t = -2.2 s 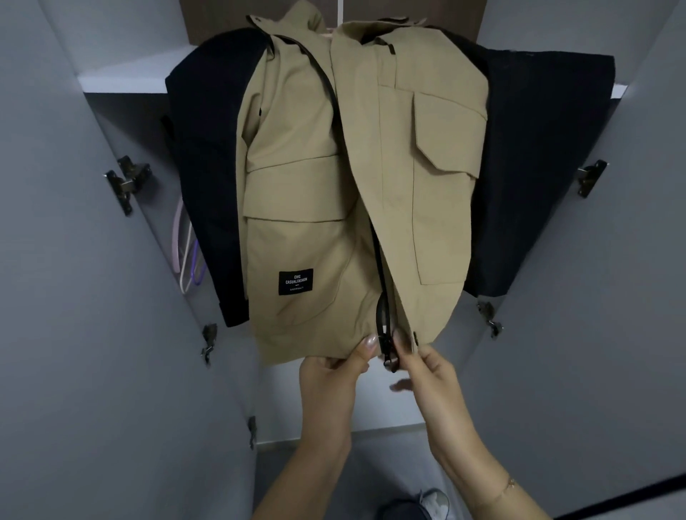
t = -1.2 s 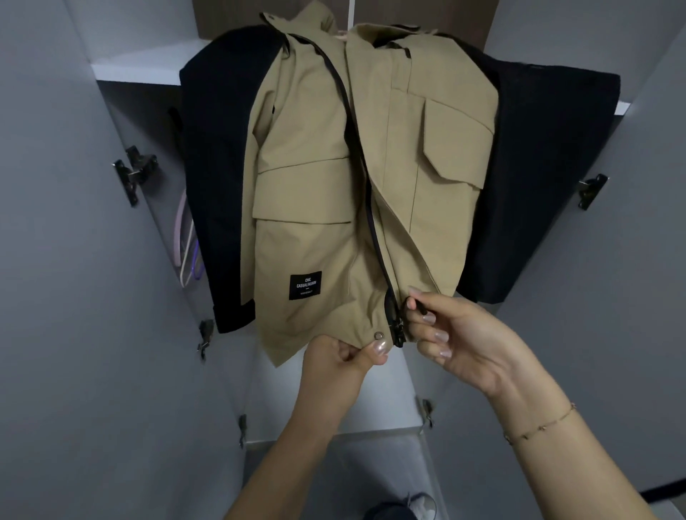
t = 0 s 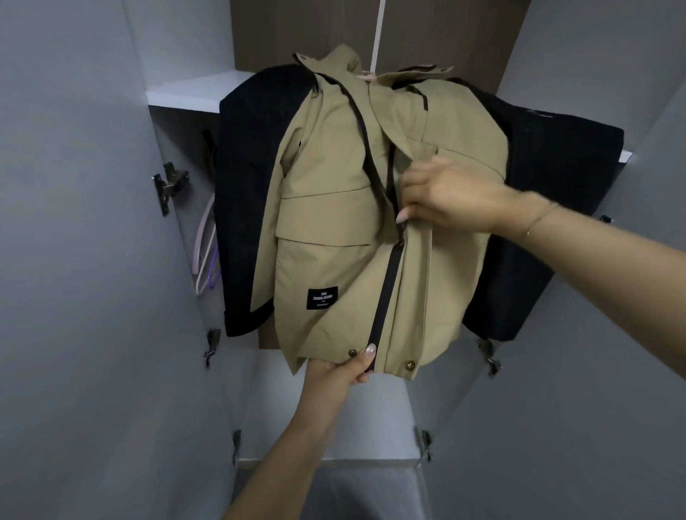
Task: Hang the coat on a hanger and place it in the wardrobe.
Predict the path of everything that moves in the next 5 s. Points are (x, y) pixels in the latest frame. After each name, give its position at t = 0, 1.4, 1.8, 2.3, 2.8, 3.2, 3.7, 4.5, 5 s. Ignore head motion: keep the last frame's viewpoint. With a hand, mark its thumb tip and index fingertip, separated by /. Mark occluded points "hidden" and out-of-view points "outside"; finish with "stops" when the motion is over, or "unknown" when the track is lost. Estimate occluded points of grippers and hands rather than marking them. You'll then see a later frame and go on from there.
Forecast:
tan and black coat: (381, 214) (376, 239) (372, 223) (383, 212) (382, 217) (398, 213) (395, 212) (404, 213) (416, 223)
left hand: (372, 348)/(368, 353) (366, 317)/(358, 333) (371, 210)/(371, 192) (397, 173)/(398, 174) (386, 170)/(387, 171) (413, 168)/(415, 166) (406, 156)/(408, 157) (425, 120)/(422, 124) (466, 131)/(467, 134)
right hand: (398, 218)/(410, 212) (397, 128)/(413, 120) (393, 133)/(413, 148) (410, 128)/(408, 154) (397, 112)/(417, 130) (472, 135)/(451, 158) (411, 226)/(407, 229) (425, 168)/(424, 185) (452, 173)/(460, 165)

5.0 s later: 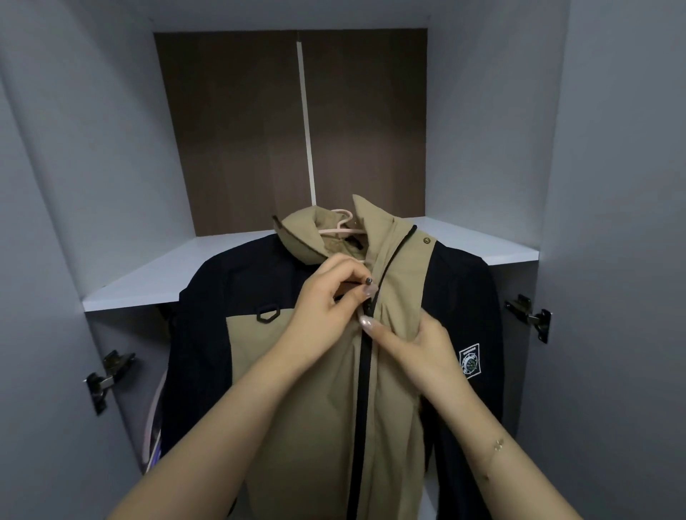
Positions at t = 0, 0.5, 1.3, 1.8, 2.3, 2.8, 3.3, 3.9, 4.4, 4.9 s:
tan and black coat: (341, 381) (340, 373) (333, 368) (331, 454) outside outside outside outside outside outside
pink plastic hanger: (341, 229) (341, 229) (353, 254) (354, 363) outside outside outside outside outside (443, 490)
left hand: (364, 285)/(365, 288) (315, 218)/(316, 222) (317, 253)/(315, 258) (318, 395)/(313, 396) outside outside outside outside outside/(329, 482) (331, 469)/(337, 486)
right hand: (364, 322)/(375, 309) (348, 358)/(351, 345) (361, 224)/(370, 206) (322, 311)/(323, 334) outside outside outside (436, 491)/outside outside (455, 505)/outside

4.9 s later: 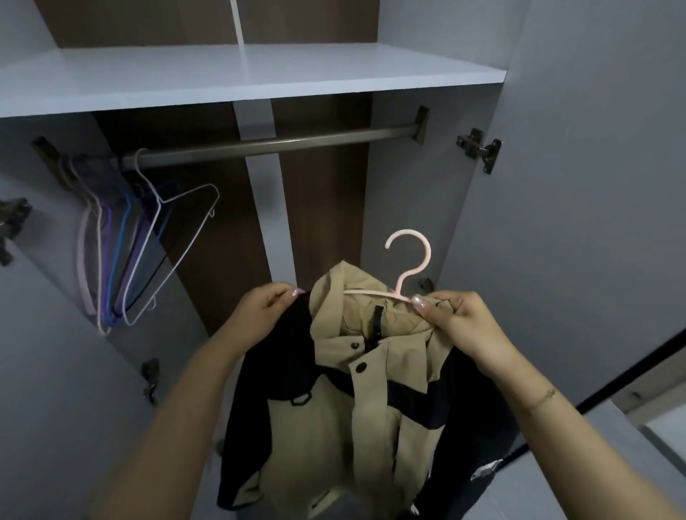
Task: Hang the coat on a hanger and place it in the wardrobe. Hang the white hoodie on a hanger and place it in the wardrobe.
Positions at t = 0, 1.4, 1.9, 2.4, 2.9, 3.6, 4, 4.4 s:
tan and black coat: (364, 407) (398, 229) (395, 240) (395, 240) hidden hidden hidden hidden
pink plastic hanger: (398, 293) (412, 145) (409, 150) (409, 150) hidden hidden hidden hidden
left hand: (300, 290)/(307, 302) (383, 190)/(389, 190) (391, 221)/(399, 206) (485, 355)/(506, 338) unknown
right hand: (413, 296)/(411, 317) (418, 197)/(424, 184) (449, 241)/(441, 230) (574, 429)/(570, 394) unknown

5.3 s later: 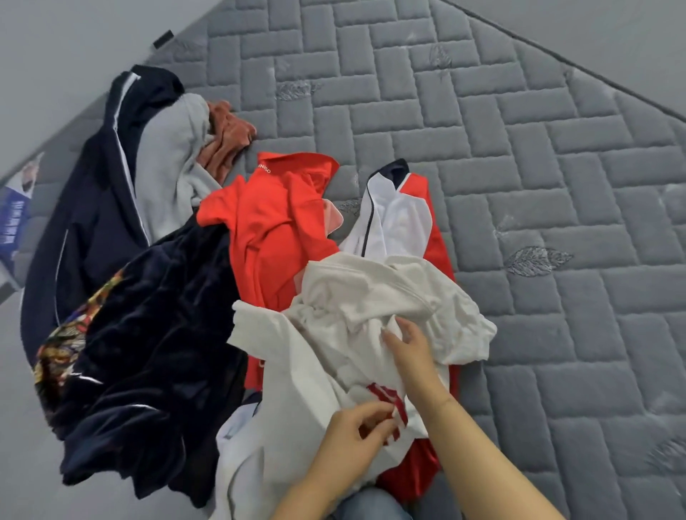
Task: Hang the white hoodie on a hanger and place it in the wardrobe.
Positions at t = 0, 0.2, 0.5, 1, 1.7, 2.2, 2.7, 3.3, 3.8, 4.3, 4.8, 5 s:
white hoodie with red stripes: (343, 359) (350, 363) (368, 376) (365, 384) (361, 418) (369, 419) (365, 425) (369, 424) outside outside hidden hidden
left hand: (393, 421)/(406, 417) (344, 380)/(352, 365) (362, 308)/(330, 269) (354, 373)/(351, 367) (343, 399)/(348, 390) (344, 350)/(341, 348) (337, 347)/(340, 343) (340, 352)/(347, 352) outside unknown
right hand: (383, 326)/(393, 317) (399, 364)/(385, 356) (463, 438)/(446, 431) (430, 381)/(446, 373) (429, 490)/(428, 485) (426, 391)/(433, 360) (415, 425)/(423, 400) (412, 440)/(414, 415) outside/(263, 501) unknown

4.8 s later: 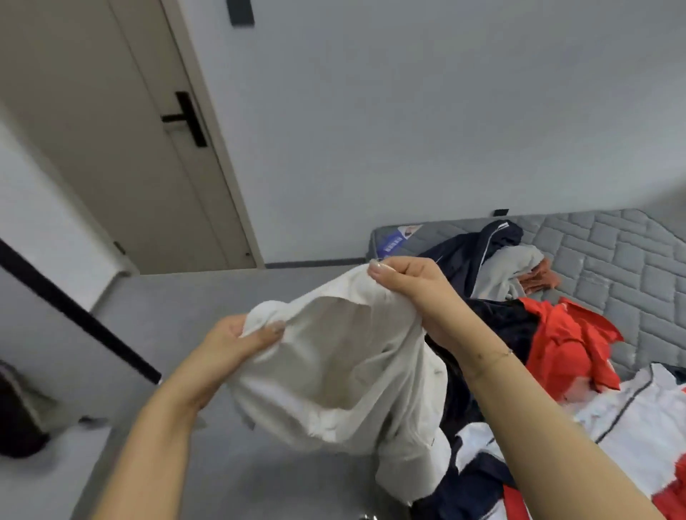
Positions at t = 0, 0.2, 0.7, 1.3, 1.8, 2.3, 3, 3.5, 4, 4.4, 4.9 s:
white hoodie with red stripes: (348, 370) (279, 409) (94, 495) outside outside outside outside hidden outside outside outside
left hand: (295, 328)/(294, 330) (184, 340)/(184, 333) outside outside outside outside unknown
right hand: (367, 266)/(380, 297) (304, 292)/(315, 310) (16, 334)/(25, 338) outside outside outside outside unknown

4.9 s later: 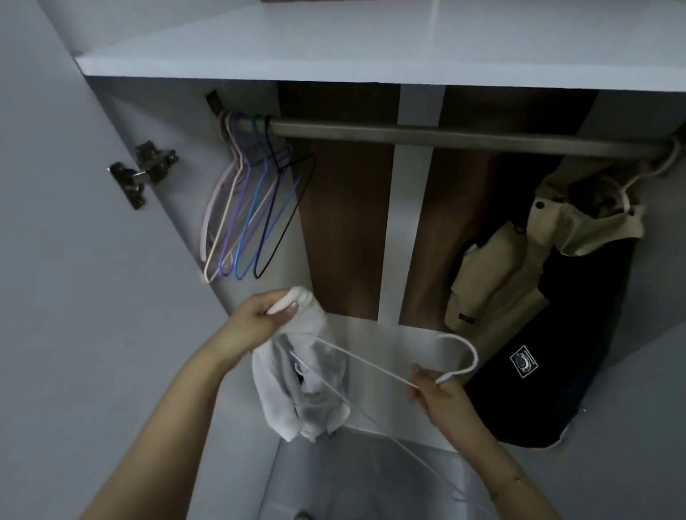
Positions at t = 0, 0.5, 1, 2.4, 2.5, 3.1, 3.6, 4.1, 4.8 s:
white hoodie with red stripes: (300, 370) (364, 486) (368, 491) (405, 500) (416, 504) (365, 471) (361, 472) (331, 509) (154, 509)
white wire hanger: (397, 397) (392, 426) (387, 363) (327, 392) (368, 409) (359, 395) (356, 367) (347, 280) (36, 345)
left hand: (295, 306)/(301, 308) (363, 400)/(361, 361) (346, 339)/(342, 342) (248, 408)/(264, 382) (296, 432)/(310, 398) (296, 389)/(302, 363) (303, 376)/(296, 362) (276, 313)/(275, 302) outside
right hand: (413, 367)/(418, 401) (406, 372)/(410, 422) (427, 325)/(414, 318) (443, 224)/(500, 251) (443, 212)/(500, 242) (466, 226)/(474, 243) (421, 271)/(396, 267) (385, 391)/(381, 367) (345, 352)/(336, 358)

